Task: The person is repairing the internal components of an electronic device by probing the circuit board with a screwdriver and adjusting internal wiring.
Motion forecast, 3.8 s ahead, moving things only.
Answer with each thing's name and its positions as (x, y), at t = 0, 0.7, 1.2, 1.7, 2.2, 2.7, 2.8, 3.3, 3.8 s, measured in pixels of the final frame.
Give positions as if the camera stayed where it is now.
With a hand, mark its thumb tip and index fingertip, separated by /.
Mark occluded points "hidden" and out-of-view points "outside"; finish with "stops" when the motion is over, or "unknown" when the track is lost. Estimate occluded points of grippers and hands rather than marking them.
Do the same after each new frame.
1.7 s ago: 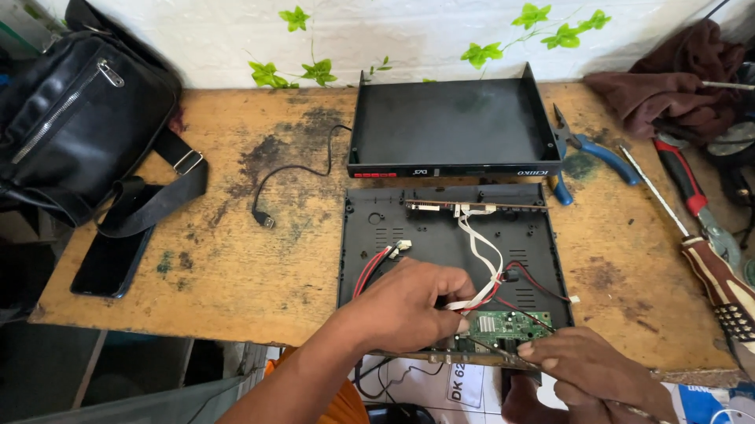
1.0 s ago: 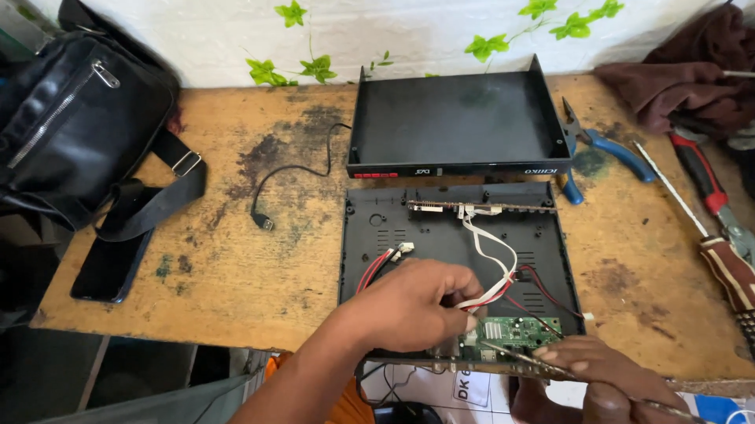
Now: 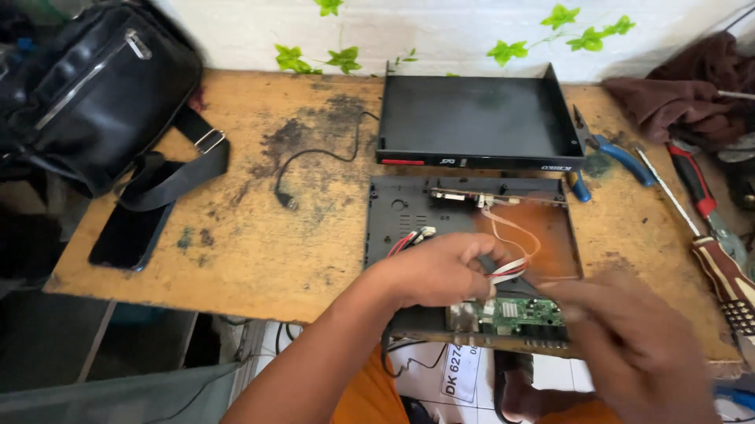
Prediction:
long orange-handled screwdriver: (545, 294) (513, 265) (542, 229) (525, 233) (532, 244) (596, 222) (694, 224) (710, 333) (652, 391)
red and white wire bundle with white connector: (523, 263) (524, 261) (523, 262) (522, 261) (526, 262) (534, 265) (538, 264) (536, 266) (530, 261)
left hand: (487, 291)/(508, 278) (491, 287)/(516, 255) (503, 280)/(499, 279) (504, 287)/(498, 285) (506, 282)/(504, 279) (500, 269)/(506, 269) (501, 267)/(508, 267) (500, 275)/(516, 279) (501, 275)/(498, 278)
right hand: (568, 314)/(543, 289) (518, 286)/(517, 279) (534, 274)/(517, 271) (525, 273)/(516, 282) (529, 285)/(521, 274) (578, 267)/(568, 249) (634, 267)/(620, 248) (652, 314)/(627, 303) (608, 351)/(592, 324)

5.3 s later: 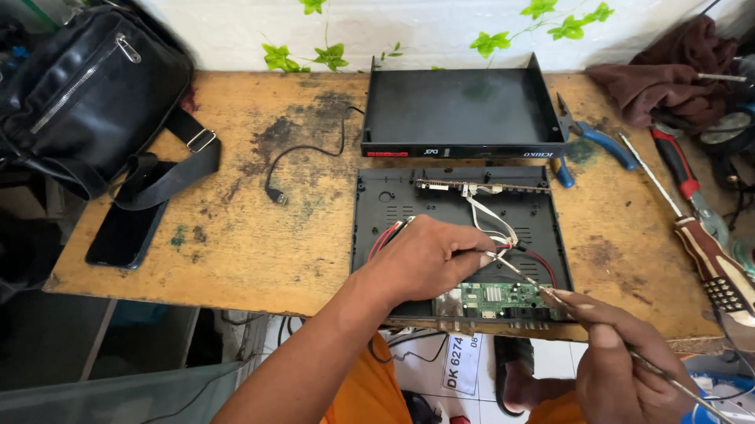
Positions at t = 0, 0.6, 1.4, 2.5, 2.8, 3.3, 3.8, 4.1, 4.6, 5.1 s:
long orange-handled screwdriver: (631, 353) (622, 347) (625, 342) (623, 343) (629, 340) (623, 339) (624, 340) (621, 339) (623, 339) (653, 342)
right hand: (602, 321)/(576, 309) (593, 316)/(572, 305) (598, 315)/(575, 305) (590, 315)/(572, 296) (606, 320)/(590, 308) (596, 316)/(579, 297) (595, 316)/(581, 299) (593, 318)/(576, 297) (594, 318)/(575, 304) (632, 320)/(609, 303)

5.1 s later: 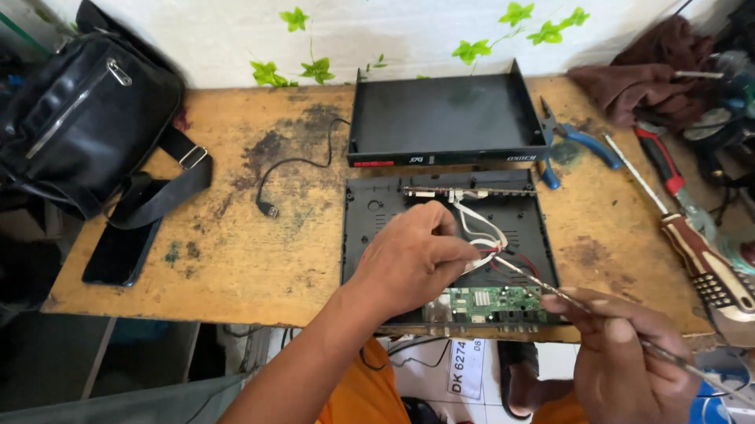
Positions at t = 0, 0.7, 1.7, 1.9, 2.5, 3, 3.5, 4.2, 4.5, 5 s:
long orange-handled screwdriver: (637, 339) (613, 339) (601, 345) (600, 348) (578, 363) (549, 363) (550, 360) (560, 362) (563, 367) (635, 215)
left hand: (470, 253)/(476, 258) (462, 263)/(470, 269) (458, 259)/(466, 267) (454, 259)/(469, 265) (459, 264)/(458, 270) (464, 264)/(450, 271) (465, 263)/(433, 272) (460, 260)/(449, 272) (464, 263)/(461, 267) (465, 261)/(433, 272)
right hand: (615, 318)/(593, 303) (591, 318)/(574, 311) (574, 319)/(558, 309) (572, 322)/(556, 310) (533, 320)/(527, 310) (515, 316)/(507, 312) (515, 315)/(511, 310) (518, 315)/(511, 308) (516, 323)/(505, 310) (637, 254)/(633, 263)

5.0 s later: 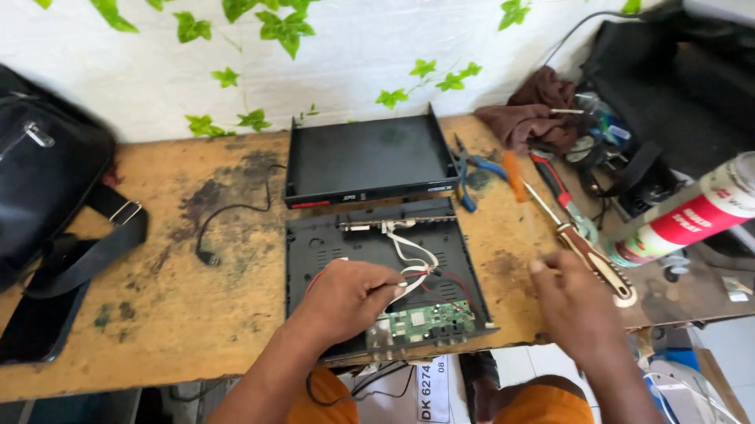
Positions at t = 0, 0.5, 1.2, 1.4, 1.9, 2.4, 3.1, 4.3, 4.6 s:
long orange-handled screwdriver: (531, 230) (505, 232) (498, 227) (499, 231) stops
left hand: (397, 287)/(369, 300) (398, 289)/(400, 290) (399, 288)/(400, 291) (399, 288)/(401, 289) (402, 290)/(402, 292) (397, 289)/(401, 279) (395, 286)/(398, 279) (398, 288)/(401, 290) (396, 288)/(399, 290)
right hand: (536, 263)/(537, 270) (503, 253)/(516, 266) (492, 245)/(505, 246) (495, 243)/(506, 252) (495, 243)/(503, 250) (488, 245)/(500, 240) (492, 240)/(502, 237) (516, 297)/(529, 294) (518, 294)/(528, 282)

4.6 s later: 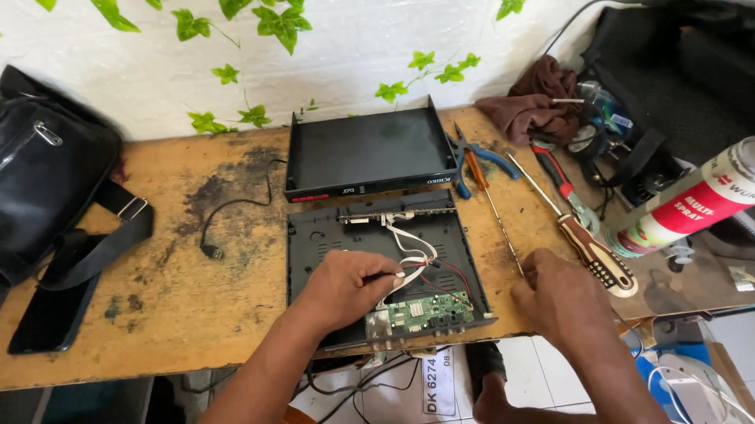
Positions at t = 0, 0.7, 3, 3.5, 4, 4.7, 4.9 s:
blue-handled needle-nose pliers: (472, 155) (472, 155) hidden (458, 369) (449, 363) (435, 354) (437, 354)
right hand: (518, 283)/(529, 272) (505, 185)/(509, 177) unknown

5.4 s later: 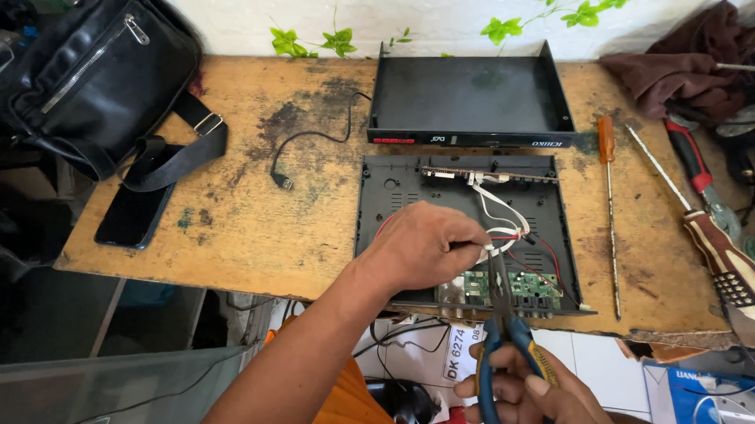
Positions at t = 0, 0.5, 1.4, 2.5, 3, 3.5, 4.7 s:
blue-handled needle-nose pliers: (507, 334) (510, 332) (510, 334) (509, 332) (525, 357) (535, 373) (635, 210)
left hand: (474, 242)/(486, 249) (470, 241)/(482, 251) (470, 243)/(480, 254) (469, 241)/(476, 255) (476, 235)/(483, 242) (463, 224)/(486, 221) (459, 255)/(456, 252)
right hand: (529, 365)/(491, 359) (522, 370)/(500, 361) (551, 371)/(497, 362) (551, 363)/(472, 352) unknown

